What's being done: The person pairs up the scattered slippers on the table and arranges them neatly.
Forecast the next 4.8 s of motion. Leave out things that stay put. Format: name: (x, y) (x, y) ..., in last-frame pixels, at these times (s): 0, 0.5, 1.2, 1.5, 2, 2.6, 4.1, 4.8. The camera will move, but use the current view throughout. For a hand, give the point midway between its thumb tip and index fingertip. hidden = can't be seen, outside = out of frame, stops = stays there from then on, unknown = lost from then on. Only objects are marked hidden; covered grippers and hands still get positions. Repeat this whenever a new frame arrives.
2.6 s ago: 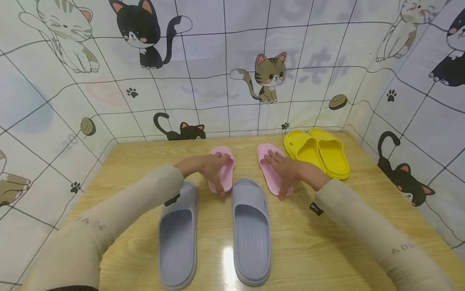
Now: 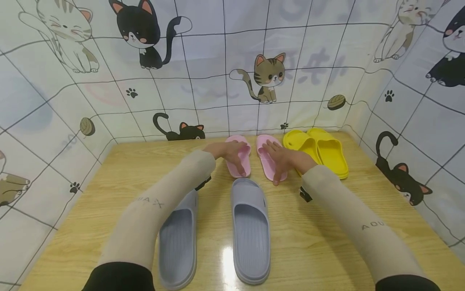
gray slipper: (251, 230) (251, 230) (251, 230) (251, 230) (251, 230) (251, 232) (239, 232) (228, 224)
left hand: (250, 158) (251, 159) (254, 159) (255, 157) (233, 168) (195, 200) (189, 204) (189, 198)

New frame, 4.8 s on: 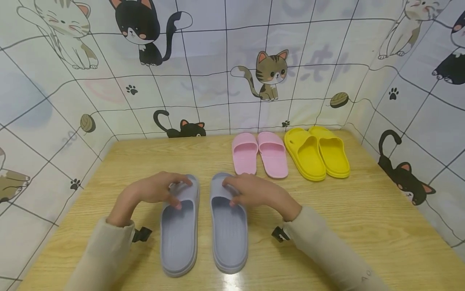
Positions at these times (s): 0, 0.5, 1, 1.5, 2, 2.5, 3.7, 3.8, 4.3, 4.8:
gray slipper: (179, 225) (182, 215) (183, 209) (184, 209) (184, 207) (186, 202) (187, 186) (188, 185) (188, 181) (188, 176)
gray slipper: (229, 222) (223, 213) (220, 208) (220, 208) (220, 208) hidden (216, 185) (216, 183) (217, 179) (216, 175)
left hand: (190, 196) (189, 188) (190, 186) (192, 201) (195, 210) (197, 206) (196, 191) (196, 189) (197, 185) (197, 181)
right hand: (229, 196) (223, 188) (219, 185) (210, 214) (211, 220) unknown

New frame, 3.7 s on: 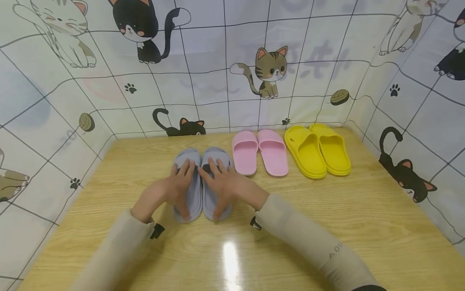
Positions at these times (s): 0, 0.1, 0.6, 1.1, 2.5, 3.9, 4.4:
gray slipper: (187, 185) (188, 183) (188, 179) (189, 175) (191, 165) hidden (192, 159)
gray slipper: (217, 184) (217, 182) (217, 178) (216, 174) (217, 165) (218, 160) (218, 159)
left hand: (196, 189) (196, 188) (197, 184) (197, 179) (199, 166) unknown
right hand: (207, 193) (207, 191) (208, 186) (208, 182) (209, 170) (210, 164) (210, 164)

